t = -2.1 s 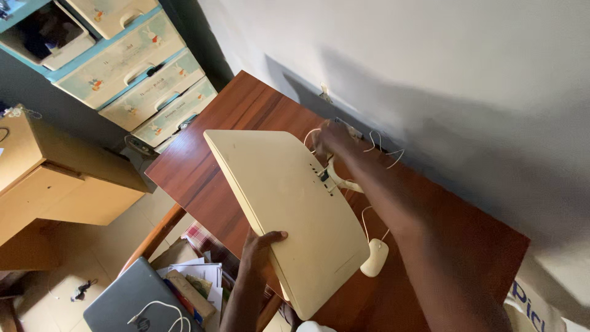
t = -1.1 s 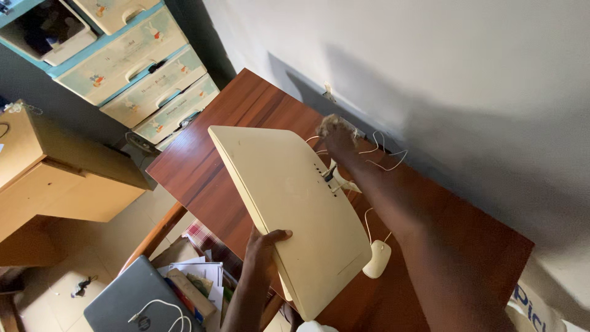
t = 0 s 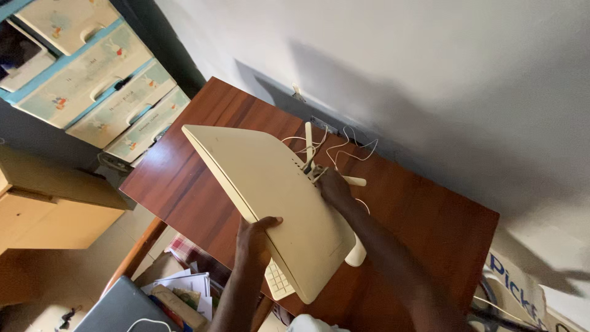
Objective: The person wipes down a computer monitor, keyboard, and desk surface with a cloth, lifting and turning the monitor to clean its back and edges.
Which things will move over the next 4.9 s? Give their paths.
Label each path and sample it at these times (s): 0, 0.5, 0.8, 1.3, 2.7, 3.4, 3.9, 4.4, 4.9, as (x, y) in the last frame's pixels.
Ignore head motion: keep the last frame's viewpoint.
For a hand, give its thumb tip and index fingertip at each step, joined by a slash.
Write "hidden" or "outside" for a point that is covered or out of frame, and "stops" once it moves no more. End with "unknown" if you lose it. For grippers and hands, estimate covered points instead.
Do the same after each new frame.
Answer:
cream computer monitor: (278, 201) (285, 196) (281, 199) (281, 197) (327, 153) (342, 143) (347, 144) (339, 142) (339, 142)
greyish cleaning cloth: (320, 175) (328, 175) (323, 176) (321, 172) (394, 165) (414, 137) (422, 128) (433, 163) (339, 193)
left hand: (279, 220)/(261, 201) (287, 215)/(268, 193) (284, 217)/(261, 193) (285, 214)/(263, 192) (356, 180)/(355, 143) (383, 154)/(375, 118) (395, 150)/(381, 116) (342, 174)/(326, 137) (303, 222)/(300, 201)
right hand: (320, 181)/(320, 180) (329, 182)/(326, 179) (326, 179)/(325, 181) (321, 181)/(316, 178) (389, 213)/(391, 175) (418, 183)/(412, 148) (433, 173)/(424, 141) (428, 185)/(432, 171) (339, 206)/(337, 195)

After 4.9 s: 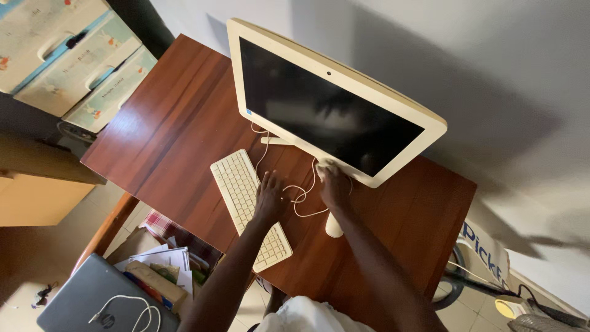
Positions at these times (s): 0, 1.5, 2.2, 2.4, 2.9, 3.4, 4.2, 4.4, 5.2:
greyish cleaning cloth: (325, 167) (254, 150) (290, 199) (281, 207) (299, 229) (279, 230) (320, 169) (289, 163) (236, 165)
white keyboard: (249, 208) (247, 208) (244, 213) (241, 210) (218, 171) (223, 169) (202, 160) (198, 155) (229, 184)
left hand: (288, 197)/(285, 176) (249, 238)/(251, 242) (251, 227)/(254, 229) (247, 221)/(251, 222) (218, 181)/(231, 178) (216, 178)/(232, 172) (193, 170)/(216, 170) (193, 170)/(212, 164) (243, 186)/(256, 183)
right hand: (325, 180)/(323, 169) (250, 165)/(243, 151) (278, 217)/(283, 202) (278, 221)/(285, 204) (288, 252)/(294, 234) (264, 246)/(257, 235) (289, 151)/(297, 148) (264, 164)/(267, 157) (237, 205)/(232, 191)

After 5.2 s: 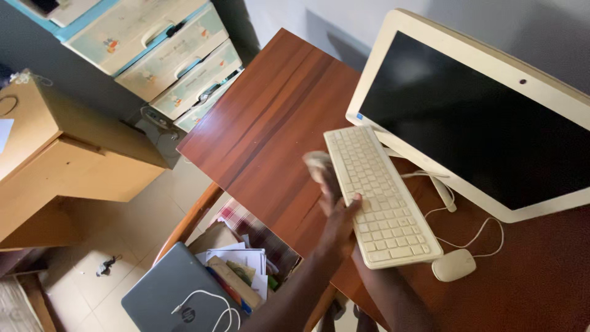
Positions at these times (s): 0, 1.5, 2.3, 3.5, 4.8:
greyish cleaning cloth: (319, 166) (302, 196) (276, 164) stops
white keyboard: (381, 196) (372, 213) (361, 212) (383, 181) (398, 187)
white wired mouse: (454, 266) (454, 266) (454, 266) (454, 266) (442, 238)
left hand: (358, 194)/(366, 192) (363, 212)/(371, 212) (345, 217)/(354, 219) (380, 200)/(381, 200) (445, 256)/(431, 231)
right hand: (322, 211)/(319, 194) (287, 223)/(294, 200) (308, 246)/(314, 227) (448, 199)/(447, 192) (561, 222)/(548, 217)

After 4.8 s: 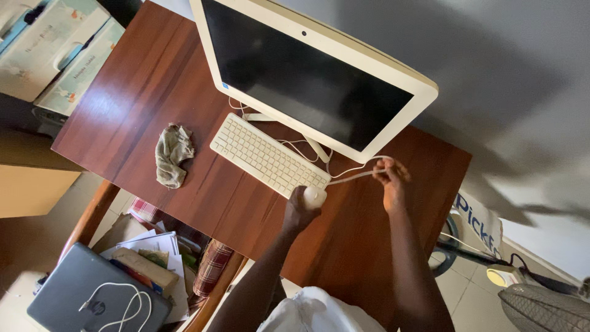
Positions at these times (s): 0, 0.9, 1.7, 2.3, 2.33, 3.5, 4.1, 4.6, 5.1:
white wired mouse: (314, 196) (297, 166) (343, 176) (327, 195) (327, 196) (326, 214) (330, 206) (330, 207) (329, 202)
left hand: (319, 211)/(308, 193) (313, 168)/(297, 163) (291, 142)/(287, 145) (282, 126)/(279, 126) (280, 126)/(281, 127) (272, 184)/(260, 180) (273, 179)/(266, 174) (281, 184)/(274, 177) (281, 183)/(277, 176)
right hand: (386, 165)/(381, 162) (326, 149)/(330, 133) (335, 187)/(347, 165) (319, 203)/(335, 183) (319, 204)/(334, 185) (286, 145)/(288, 141) (332, 204)/(349, 184) (320, 222)/(339, 196) (316, 213)/(341, 192)

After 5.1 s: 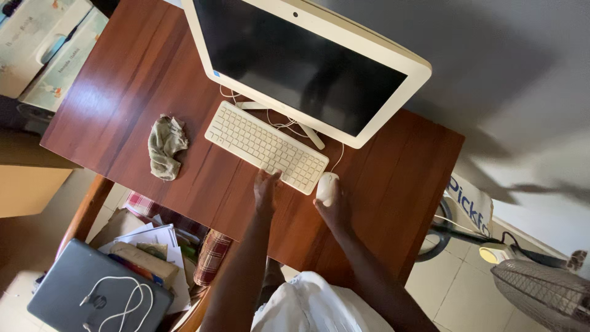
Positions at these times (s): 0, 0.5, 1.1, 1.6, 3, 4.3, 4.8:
greyish cleaning cloth: (167, 146) (167, 146) (167, 146) (167, 146) (160, 157) (172, 171) (152, 125)
white wired mouse: (327, 188) (332, 182) (330, 184) (338, 183) stops
left hand: (279, 172)/(275, 165) (283, 176)/(281, 171) (287, 190)/(285, 188) (253, 218)/(247, 206) (151, 177)/(147, 171) (126, 207)/(124, 199) (146, 183)/(134, 173)
right hand: (315, 200)/(339, 178) (316, 193)/(345, 176) (312, 199)/(336, 178) (279, 222)/(285, 210) (128, 135)/(135, 136) (152, 182)/(137, 172) (129, 137)/(119, 127)

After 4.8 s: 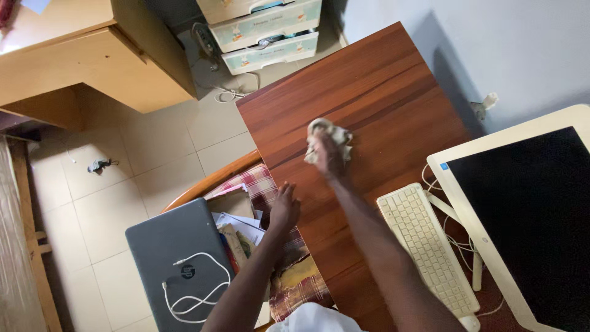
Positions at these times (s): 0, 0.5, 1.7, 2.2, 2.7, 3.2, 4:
greyish cleaning cloth: (328, 141) (362, 192) (407, 164) (421, 133) (448, 127) (399, 92) (388, 72)
left hand: (299, 201)/(293, 183) (320, 205)/(309, 161) (326, 207)/(316, 159) stops
right hand: (316, 150)/(316, 136) (343, 192)/(351, 178) (393, 163)/(416, 153) (409, 123)/(425, 121) (443, 126)/(457, 120) (417, 94)/(419, 82) (404, 70)/(404, 59)

